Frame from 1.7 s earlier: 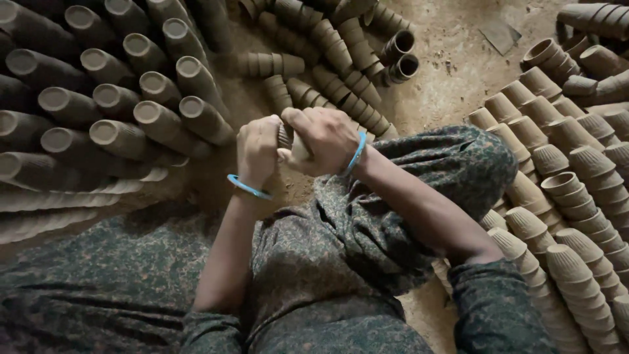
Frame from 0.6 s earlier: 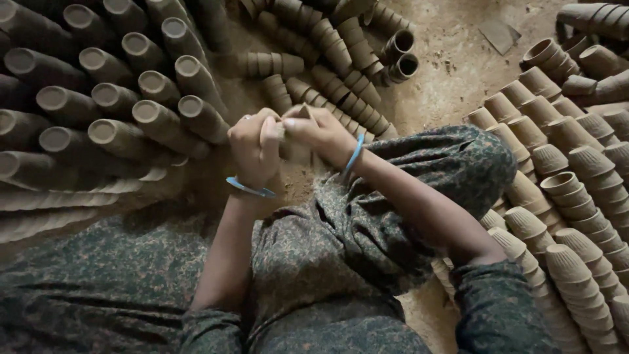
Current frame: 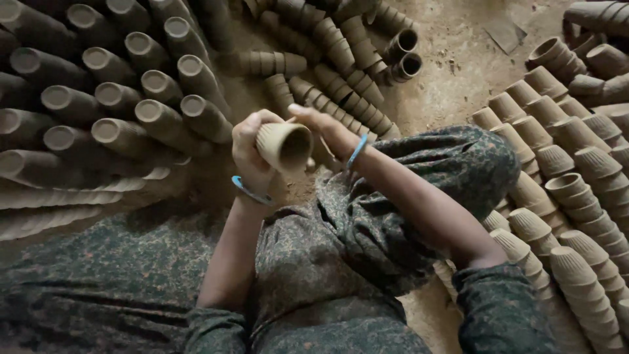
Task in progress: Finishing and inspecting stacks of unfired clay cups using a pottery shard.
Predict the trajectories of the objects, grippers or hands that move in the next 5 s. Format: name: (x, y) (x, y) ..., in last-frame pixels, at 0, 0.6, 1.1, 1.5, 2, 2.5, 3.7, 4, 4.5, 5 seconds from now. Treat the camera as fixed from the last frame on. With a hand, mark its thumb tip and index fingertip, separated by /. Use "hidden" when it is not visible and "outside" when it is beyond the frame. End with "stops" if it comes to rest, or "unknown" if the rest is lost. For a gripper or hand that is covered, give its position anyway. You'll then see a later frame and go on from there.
curved pottery shard: (322, 149) (300, 138) (308, 114) (283, 161) (310, 124) (285, 163) (351, 94) (355, 93) (353, 82) (351, 83)
ribbed clay cup: (283, 145) (281, 131) (296, 151) (282, 161) (289, 147) (284, 159) (252, 53) outside hidden hidden
left hand: (277, 129)/(272, 119) (262, 110)/(280, 112) (284, 127)/(304, 138) (306, 141)/(298, 125) (270, 127)/(290, 131) (284, 130)/(297, 128) (268, 61)/(244, 34) (212, 4)/outside (191, 4)/outside (230, 23)/(221, 0)
right hand: (295, 104)/(278, 133) (268, 155)/(286, 83) (287, 108)/(290, 92) (270, 177)/(258, 125) (303, 102)/(289, 107) (270, 170)/(262, 118) (331, 101)/(340, 69) (334, 104)/(342, 67) (331, 100)/(339, 63) (326, 105)/(336, 60)

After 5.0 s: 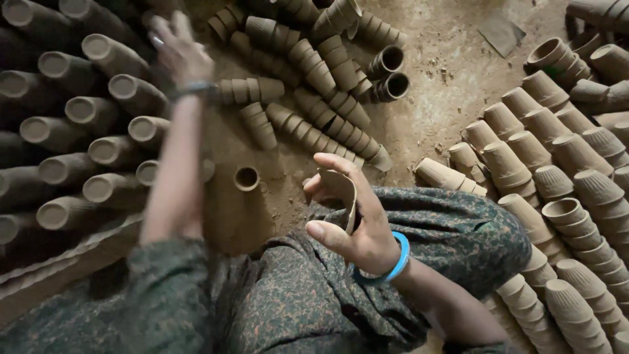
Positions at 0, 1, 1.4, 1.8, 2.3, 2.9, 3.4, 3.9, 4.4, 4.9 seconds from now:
curved pottery shard: (340, 195) (314, 213) (289, 247) (295, 227) (286, 248) (297, 219) (294, 247) (286, 254) (291, 236) (299, 239)
ribbed clay cup: (247, 179) (254, 182) (269, 210) (283, 201) (269, 215) (284, 219) (279, 224) (272, 224) (275, 224) (273, 238)
left hand: (194, 46)/(179, 20) (223, 175)/(244, 170) (259, 175)/(273, 176) (275, 212)/(278, 178) (255, 184)/(270, 189) (259, 211)/(267, 218) (274, 216)/(269, 213) (259, 210)/(263, 214) (252, 212)/(258, 215) (244, 236)/(254, 229)
right hand: (309, 231)/(320, 157) (281, 229)/(304, 169) (272, 262)/(262, 209) (271, 248)/(281, 207) (264, 262)/(266, 219) (278, 218)/(278, 204) (261, 268)/(276, 225) (265, 241)/(276, 216) (262, 253)/(277, 226) (265, 215)/(256, 223)

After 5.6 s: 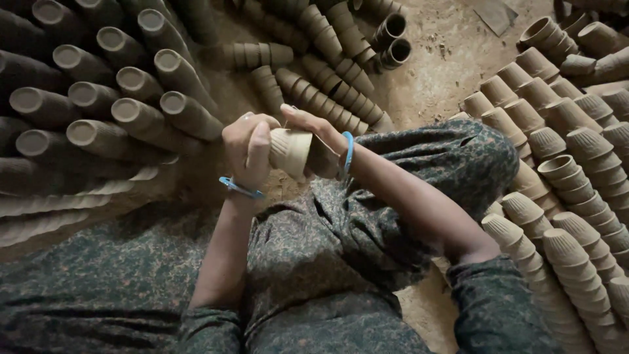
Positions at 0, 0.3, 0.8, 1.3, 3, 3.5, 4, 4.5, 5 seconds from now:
curved pottery shard: (319, 152) (319, 112) (327, 107) (325, 108) (369, 78) (391, 81) (384, 79) (375, 78) (361, 88)
ribbed clay cup: (289, 151) (273, 113) (304, 103) (306, 114) hidden hidden hidden hidden hidden
ribbed clay cup: (262, 78) (262, 78) (262, 78) (262, 78) (262, 78) (262, 78) (262, 78) (264, 90) (288, 103)
ribbed clay cup: (268, 90) (268, 90) (268, 90) (268, 90) (268, 90) (268, 90) (268, 90) (271, 101) (289, 118)
left hand: (264, 125)/(275, 128) (233, 101)/(266, 102) (308, 128)/(288, 80) (311, 136)/(298, 87) unknown
right hand: (289, 105)/(277, 150) (320, 73)/(291, 94) (323, 75)/(306, 68) (328, 76)/(309, 84) (373, 71)/(352, 60) (388, 79)/(364, 64) (381, 81)/(355, 69) (368, 82)/(349, 67) (345, 88)/(341, 67)

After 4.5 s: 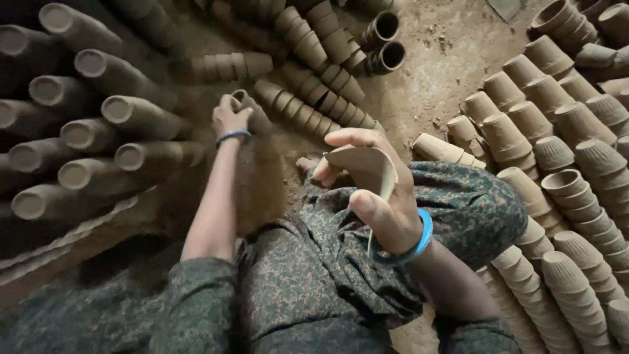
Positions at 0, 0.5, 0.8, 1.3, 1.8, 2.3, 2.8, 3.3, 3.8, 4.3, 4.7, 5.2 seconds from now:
curved pottery shard: (368, 172) (350, 176) (316, 175) (284, 209) (278, 221) (288, 187) (300, 195) (304, 206) (287, 185) (302, 198) (271, 257) (276, 232)
ribbed clay cup: (243, 103) (268, 139) (253, 192) (262, 237) (258, 250) (261, 263) (254, 268) (258, 285) (257, 277) (200, 267) hidden hidden
ribbed clay cup: (253, 115) (273, 146) (273, 138) (274, 126) stops
left hand: (249, 113)/(234, 107) (278, 136)/(263, 131) (233, 136)/(257, 130) (271, 168)/(273, 167) (259, 163)/(270, 170) (250, 177)/(257, 177) (240, 187)/(248, 189) (245, 200)/(243, 202) (242, 185)/(247, 197) (202, 166)/(225, 163) (157, 90)/(171, 65) outside
right hand: (358, 200)/(336, 138) (330, 190)/(325, 140) (276, 195)/(300, 122) (260, 218)/(266, 177) (256, 233)/(266, 184) (263, 205)/(265, 177) (270, 175)/(267, 170) (269, 174)/(256, 187) (256, 198)/(267, 188) (272, 177)/(270, 186) (258, 280)/(276, 230) (266, 252)/(274, 191)

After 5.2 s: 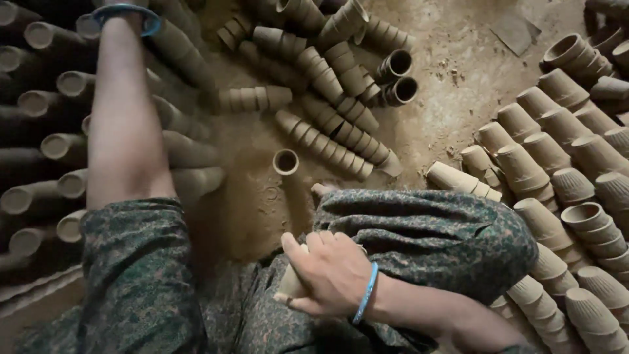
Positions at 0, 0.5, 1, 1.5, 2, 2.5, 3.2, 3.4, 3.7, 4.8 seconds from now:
curved pottery shard: (292, 280) (290, 273) (289, 290) (309, 253) (300, 249) (287, 288) (278, 279) (291, 275) (314, 236) (300, 231)
ribbed clay cup: (285, 162) (285, 162) (281, 167) (265, 244) (277, 274) (266, 290) (264, 273) (269, 278) (282, 282) (274, 285)
left hand: (245, 45)/(242, 15) (250, 69)/(249, 34) (291, 171)/(277, 145) (236, 213)/(263, 188) (287, 223)/(285, 219) (269, 212)/(286, 215) (288, 208)/(292, 199) (269, 209)/(280, 209) (255, 231)/(265, 234) (267, 233)/(266, 233)
right hand: (282, 301)/(289, 238) (280, 295)/(285, 232) (279, 311)/(290, 256) (283, 274)/(295, 208) (272, 258)/(275, 224) (264, 301)/(261, 242) (273, 307)/(236, 277) (263, 290)/(260, 233) (278, 220)/(277, 214) (269, 246)/(275, 218)

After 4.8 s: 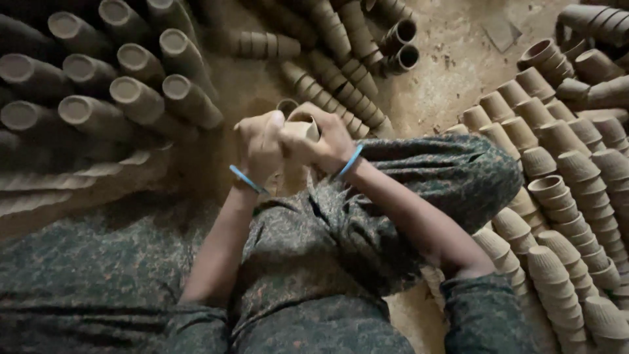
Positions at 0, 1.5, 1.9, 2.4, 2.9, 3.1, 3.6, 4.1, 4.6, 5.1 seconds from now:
curved pottery shard: (312, 131) (323, 154) (331, 131) (322, 130) (324, 115) (324, 115) (321, 115) (315, 132) (335, 120) (361, 104)
ribbed clay cup: (297, 139) (284, 145) (281, 95) hidden hidden hidden hidden hidden hidden hidden
short stack of nested clay cups: (240, 43) (240, 43) (240, 43) (240, 43) (240, 43) (240, 43) (231, 52) (239, 104) (259, 118) (255, 135)
short stack of nested clay cups: (279, 46) (279, 46) (279, 46) (279, 46) (279, 46) (279, 46) (269, 49) (267, 58) (287, 33) (287, 33)
left hand: (287, 120)/(282, 130) (266, 115)/(284, 124) (248, 74)/(264, 71) outside outside outside (236, 64)/(213, 58) (239, 109)/(232, 110) (254, 131)/(256, 125) (271, 136)/(263, 129)
right hand: (286, 133)/(290, 121) (299, 106)/(283, 135) (310, 125)/(302, 118) (290, 142)/(301, 90) (293, 132)/(306, 67) (295, 132)/(306, 64) (292, 132)/(303, 66) (287, 147)/(303, 82) (303, 128)/(328, 72) (322, 112)/(351, 53)

